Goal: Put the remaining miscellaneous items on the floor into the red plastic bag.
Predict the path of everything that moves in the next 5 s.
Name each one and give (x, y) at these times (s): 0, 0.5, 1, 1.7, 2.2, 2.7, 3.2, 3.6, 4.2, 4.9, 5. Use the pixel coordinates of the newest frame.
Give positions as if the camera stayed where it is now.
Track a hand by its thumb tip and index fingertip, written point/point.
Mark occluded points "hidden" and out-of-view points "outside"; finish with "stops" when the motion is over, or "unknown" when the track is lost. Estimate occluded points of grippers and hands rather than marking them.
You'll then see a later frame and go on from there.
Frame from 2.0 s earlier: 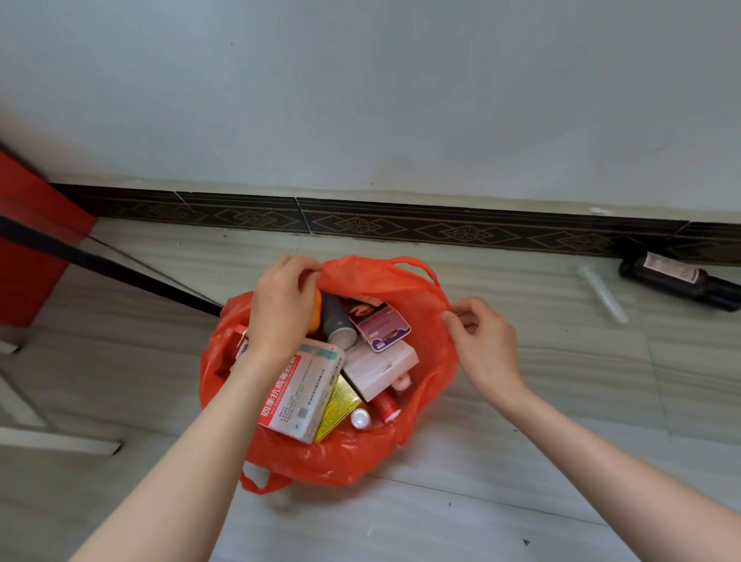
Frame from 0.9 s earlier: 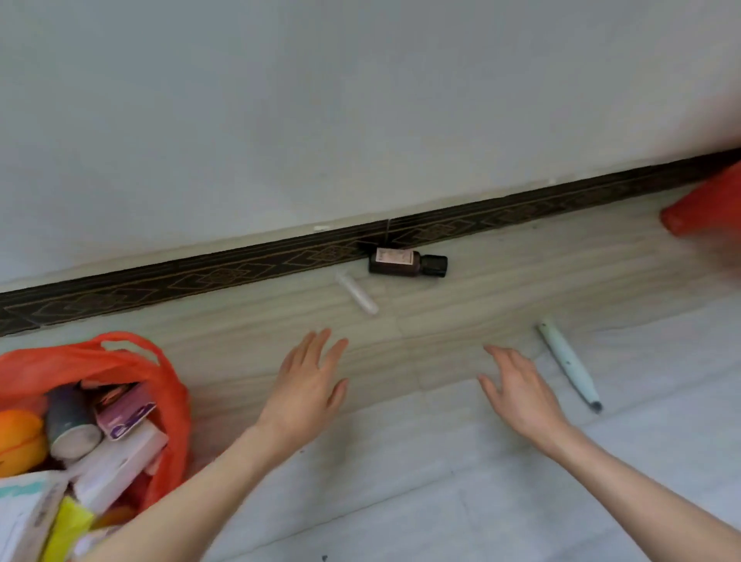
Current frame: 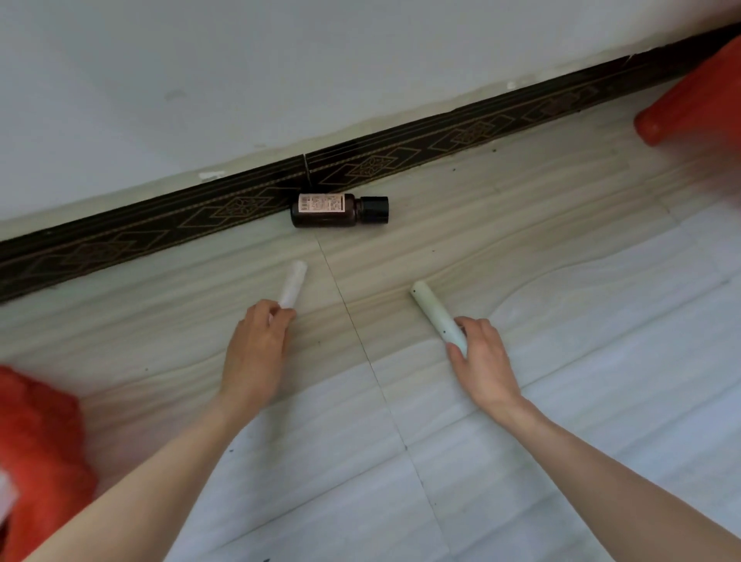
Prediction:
red plastic bag: (41, 458) (41, 458) (41, 458) (41, 458) (41, 458) (41, 458) (41, 458) (41, 458) (41, 458) (86, 435) (81, 434)
clear plastic tube: (292, 289) (289, 320) outside outside outside stops
mint green pen-shaped device: (443, 322) (379, 357) (78, 459) outside outside stops
dark brown bottle with pink label: (338, 210) (338, 210) (338, 210) (338, 210) (338, 210) (333, 210) (316, 250) (176, 320) outside outside outside
left hand: (282, 325)/(287, 312) (266, 341)/(267, 325) outside outside (147, 442)/(148, 375) (227, 393)/(212, 335) (219, 402)/(212, 339) outside/(55, 496) outside outside outside
right hand: (453, 344)/(456, 321) (385, 372)/(394, 363) (94, 477)/(111, 476) outside (220, 339)/(230, 298) (330, 229)/(337, 185) (309, 278)/(325, 244) (122, 362)/(165, 334) outside outside outside

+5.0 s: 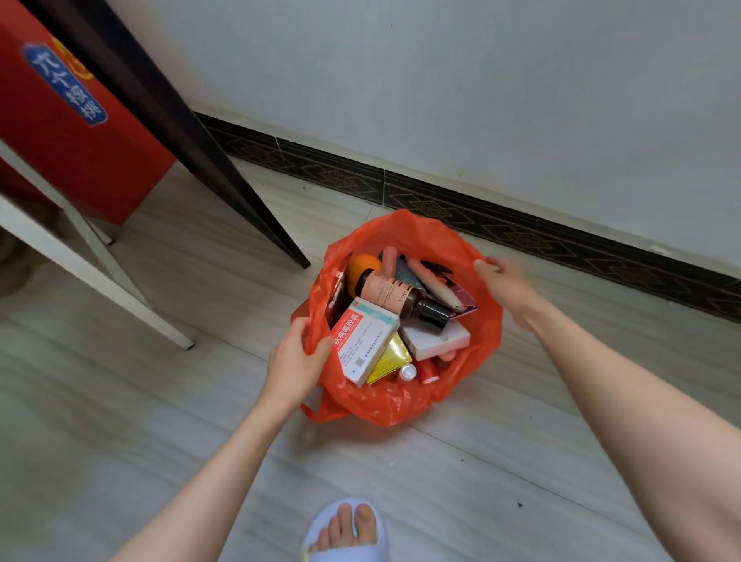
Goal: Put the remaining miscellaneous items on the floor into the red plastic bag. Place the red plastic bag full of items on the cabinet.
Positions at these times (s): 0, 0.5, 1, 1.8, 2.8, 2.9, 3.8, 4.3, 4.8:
red plastic bag: (399, 319) (397, 345) (422, 394) hidden hidden hidden hidden hidden hidden
left hand: (332, 330)/(324, 319) (304, 353)/(305, 379) (341, 327)/(353, 287) unknown
right hand: (471, 257)/(476, 262) (495, 288)/(512, 318) (563, 385)/(559, 412) unknown

